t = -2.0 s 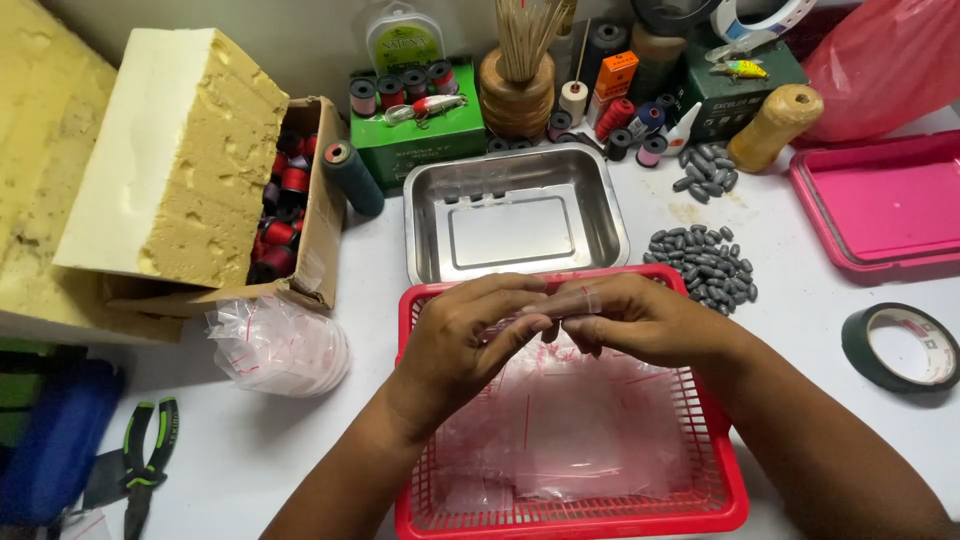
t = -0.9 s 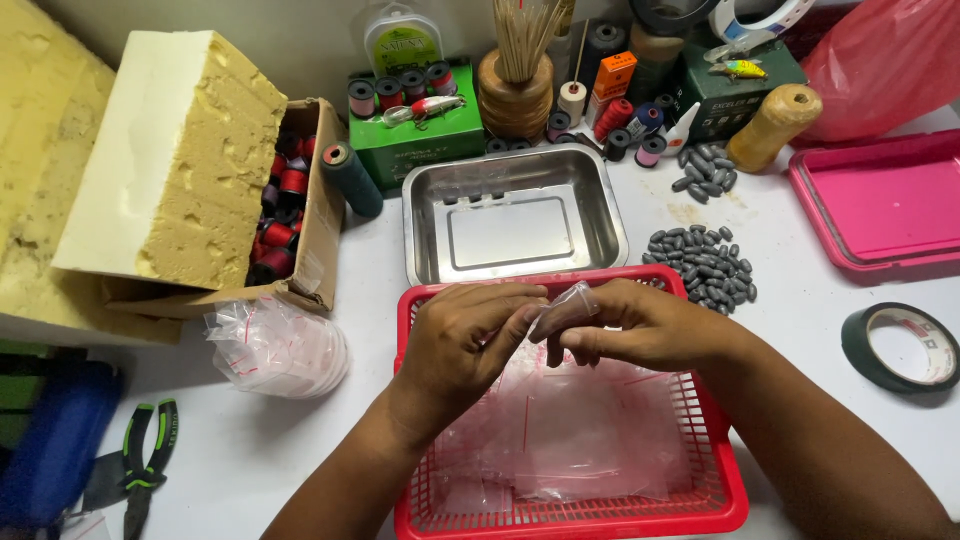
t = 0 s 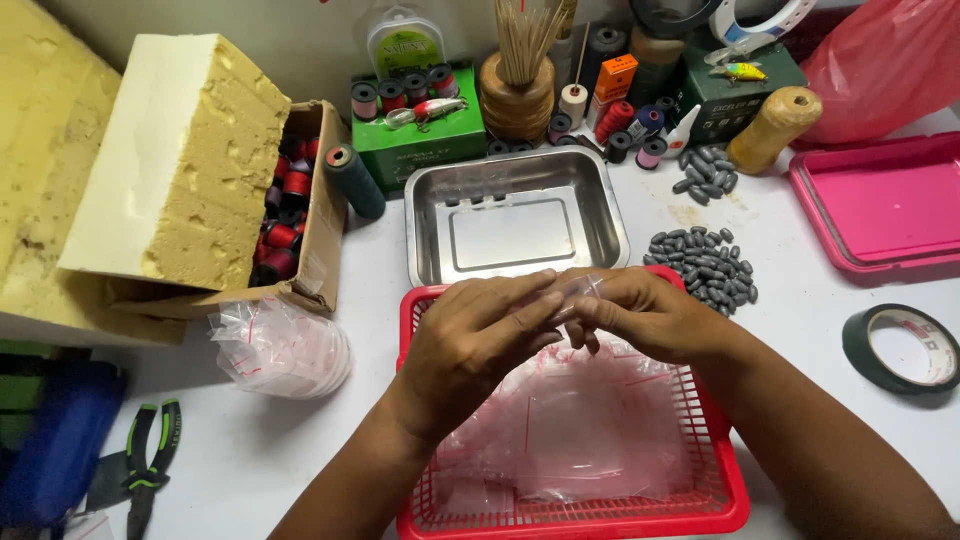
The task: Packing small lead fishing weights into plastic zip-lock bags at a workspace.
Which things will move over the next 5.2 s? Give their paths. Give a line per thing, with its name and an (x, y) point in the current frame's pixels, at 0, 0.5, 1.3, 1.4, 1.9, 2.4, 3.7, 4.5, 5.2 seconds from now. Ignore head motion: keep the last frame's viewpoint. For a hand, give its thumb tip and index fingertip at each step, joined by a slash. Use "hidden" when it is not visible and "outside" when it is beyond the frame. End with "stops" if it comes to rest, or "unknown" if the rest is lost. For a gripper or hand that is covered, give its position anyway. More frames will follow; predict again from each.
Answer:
small clear zip-lock bag: (571, 299) (571, 299) (564, 303) (559, 312) (560, 310) (557, 316) (549, 289) (537, 300) (534, 305)
left hand: (556, 329)/(560, 302) (558, 327)/(561, 288) (551, 321)/(528, 319) (543, 312)/(520, 315) (540, 310)/(520, 319) (534, 303)/(521, 315) (541, 308)/(528, 311) (554, 328)/(539, 263) (542, 325)/(548, 280)
right hand: (576, 302)/(569, 346) (571, 322)/(543, 328) (567, 326)/(531, 324) (558, 338)/(525, 332) (570, 321)/(535, 340) (567, 340)/(527, 342) (569, 298)/(554, 288) (553, 316)/(533, 322) (550, 338)/(513, 301)

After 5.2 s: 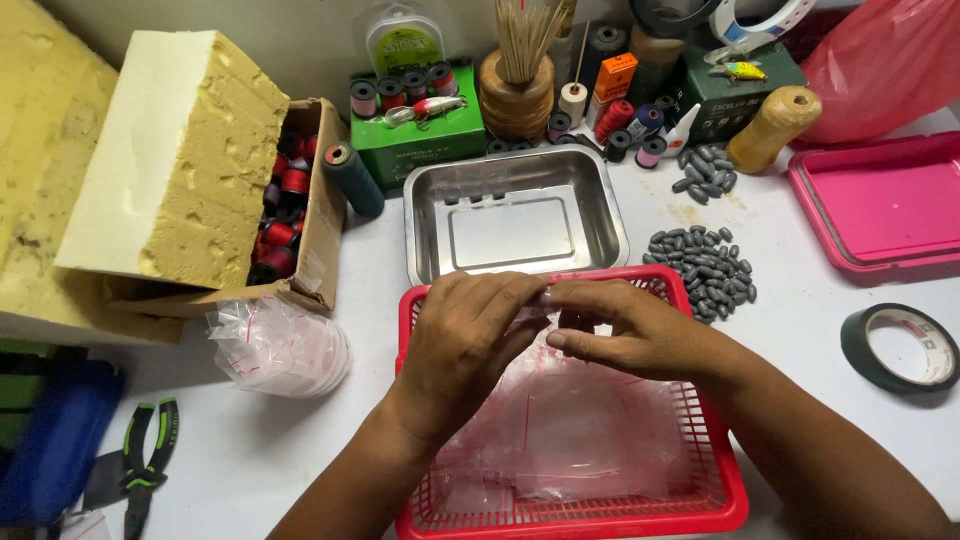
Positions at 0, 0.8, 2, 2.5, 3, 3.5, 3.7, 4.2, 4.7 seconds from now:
small clear zip-lock bag: (534, 305) (517, 314) (508, 300) stops
left hand: (542, 324)/(548, 279) (554, 323)/(543, 277) (533, 315)/(526, 273) (529, 313)/(521, 272) (529, 315)/(521, 273) (528, 314)/(521, 271) stops
right hand: (550, 337)/(513, 300) (555, 337)/(524, 308) (746, 216)/(749, 224) (741, 221)/(740, 227) (664, 265)/(664, 255) (667, 337)/(650, 295) (661, 348)/(646, 303) (660, 333)/(654, 305) (666, 319)/(665, 302)

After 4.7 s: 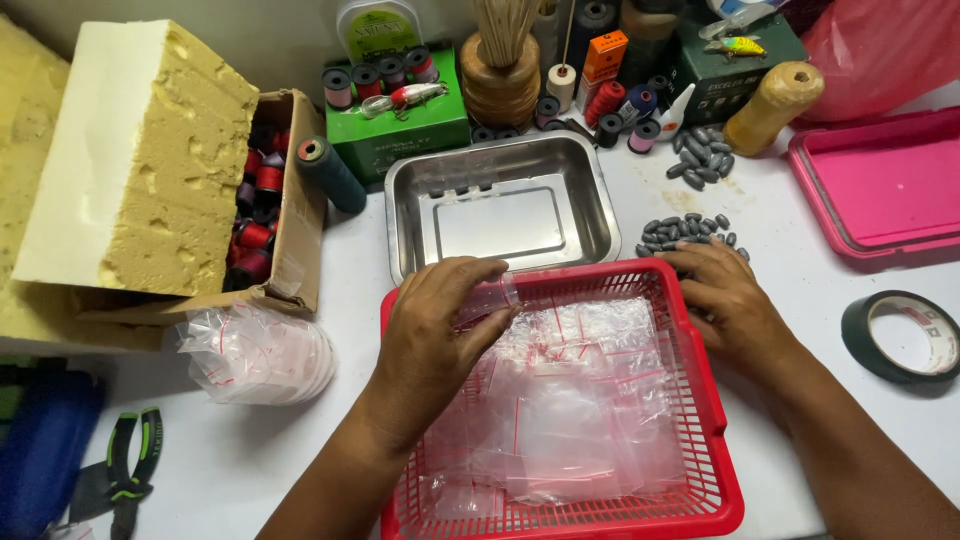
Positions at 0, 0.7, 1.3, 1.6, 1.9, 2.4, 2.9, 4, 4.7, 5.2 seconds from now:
small clear zip-lock bag: (487, 299) (492, 303) (488, 302) (486, 302) (490, 302) (490, 302) (494, 302) (509, 309) stops
gray oval lead fishing weight: hidden (708, 248) (581, 247) (553, 278) (563, 270) (571, 270) (552, 287) (513, 319) stops
left hand: (510, 309)/(507, 264) (515, 319)/(505, 271) (515, 314)/(511, 268) (516, 313)/(509, 266) (517, 312)/(511, 265) (519, 315)/(512, 267) (522, 316)/(515, 269) (539, 328)/(527, 269) (519, 335)/(525, 262) (519, 335)/(527, 272)
right hand: (659, 310)/(659, 293) (711, 253)/(710, 245) (589, 253)/(583, 234) (565, 285)/(555, 268) (567, 277)/(558, 261) (573, 279)/(565, 260) (561, 300)/(555, 278) (546, 306)/(523, 308) stops

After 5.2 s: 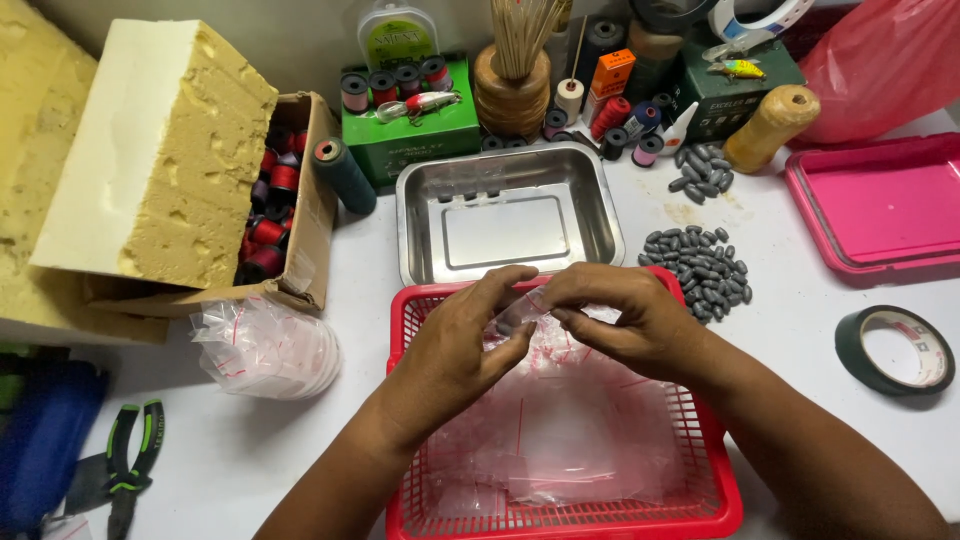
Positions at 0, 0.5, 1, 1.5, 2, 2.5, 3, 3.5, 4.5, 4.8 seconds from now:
small clear zip-lock bag: (522, 310) (542, 304) (544, 292) (531, 285) stops
gray oval lead fishing weight: (526, 322) (536, 321) (539, 316) (538, 310) (538, 314) (538, 313) (538, 311) (537, 307) stops
left hand: (529, 334)/(539, 274) (541, 324)/(540, 321) (541, 315)/(543, 306) (538, 308)/(537, 306) (541, 312)/(543, 301) (538, 308)/(540, 300) (533, 309)/(533, 303) (532, 312)/(532, 302) (527, 300)/(529, 294) (529, 304)/(529, 295)
right hand: (550, 309)/(532, 311) (566, 290)/(549, 283) (541, 308)/(540, 319) (550, 311)/(546, 318) (542, 312)/(546, 328) (539, 308)/(538, 321) (542, 310)/(545, 311) (552, 296)/(541, 291) (552, 292)/(539, 287) (545, 297)/(531, 285)

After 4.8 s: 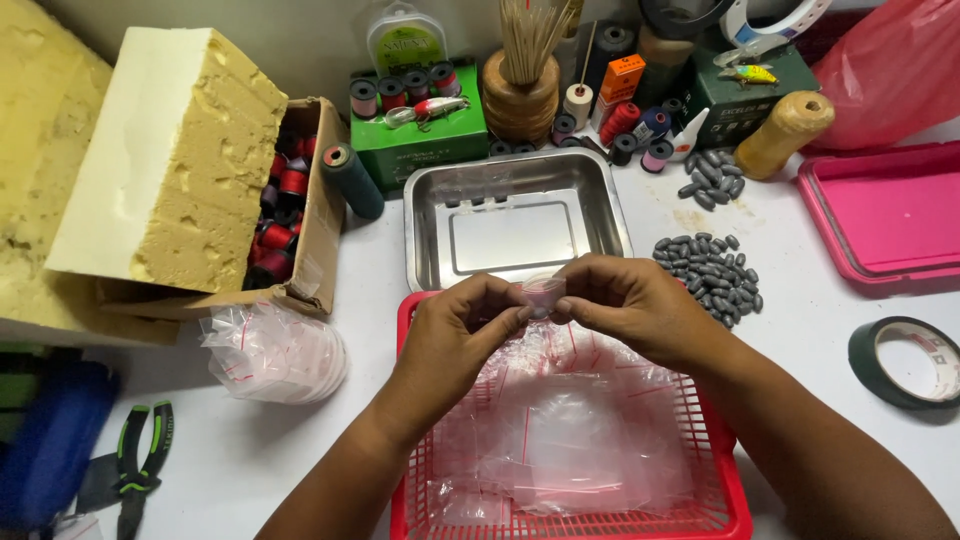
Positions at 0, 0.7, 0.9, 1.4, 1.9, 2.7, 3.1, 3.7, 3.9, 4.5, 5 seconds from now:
small clear zip-lock bag: (543, 297) (542, 299) (542, 303) (544, 301) (545, 303) (546, 302) (548, 307) (547, 322) (546, 314) (543, 305) (541, 294)
gray oval lead fishing weight: (540, 312) (542, 314) (545, 312) (542, 316) (545, 321) (546, 318) (546, 325) (547, 339) (548, 330) (548, 324) (545, 319)
left hand: (536, 314)/(536, 304) (531, 323)/(531, 309) (534, 324)/(531, 309) (541, 317)/(537, 305) (537, 317)/(536, 306) (543, 314)/(542, 308) (543, 321)/(542, 319) (554, 335)/(553, 324) (547, 324)/(549, 317) (544, 323)/(538, 307) (539, 322)/(536, 301)
right hand: (552, 306)/(538, 293) (565, 300)/(549, 297) (559, 303)/(546, 298) (557, 303)/(543, 298) (566, 304)/(550, 300) (564, 303)/(548, 301) (562, 307)/(549, 305) (563, 321)/(546, 322) (564, 310)/(547, 311) stops

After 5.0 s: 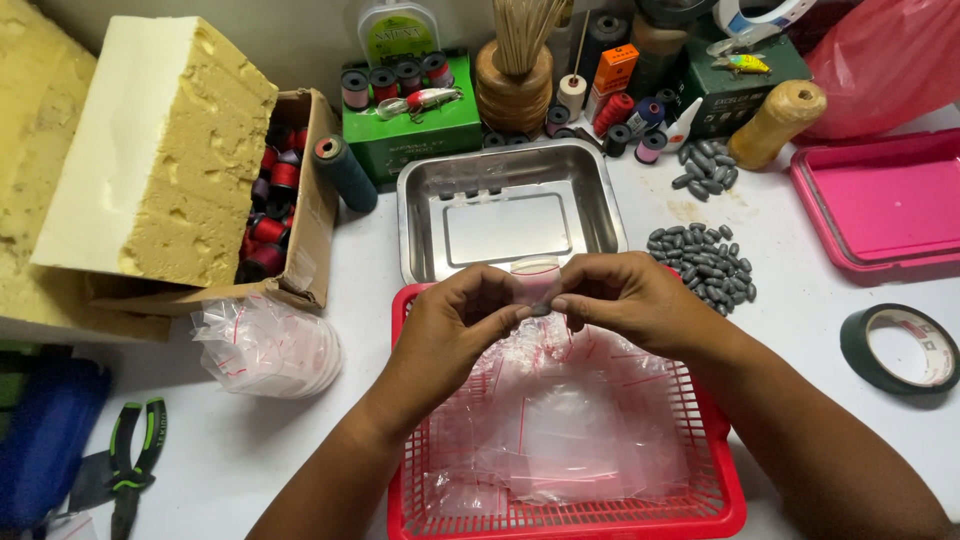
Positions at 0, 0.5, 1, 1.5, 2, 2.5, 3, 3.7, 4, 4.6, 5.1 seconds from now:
small clear zip-lock bag: (535, 283) (539, 291) (537, 292) (540, 292) (541, 291) (541, 291) (540, 293) (546, 304) (544, 299) stops
left hand: (533, 312)/(530, 291) (533, 307)/(536, 293) (533, 303)/(538, 290) (542, 309)/(544, 293) (542, 305)/(545, 290) (536, 298)/(541, 291) (535, 299)/(542, 292) (537, 303)/(548, 305) (546, 314)/(548, 302) (540, 329)/(544, 305) (547, 318)/(547, 296)

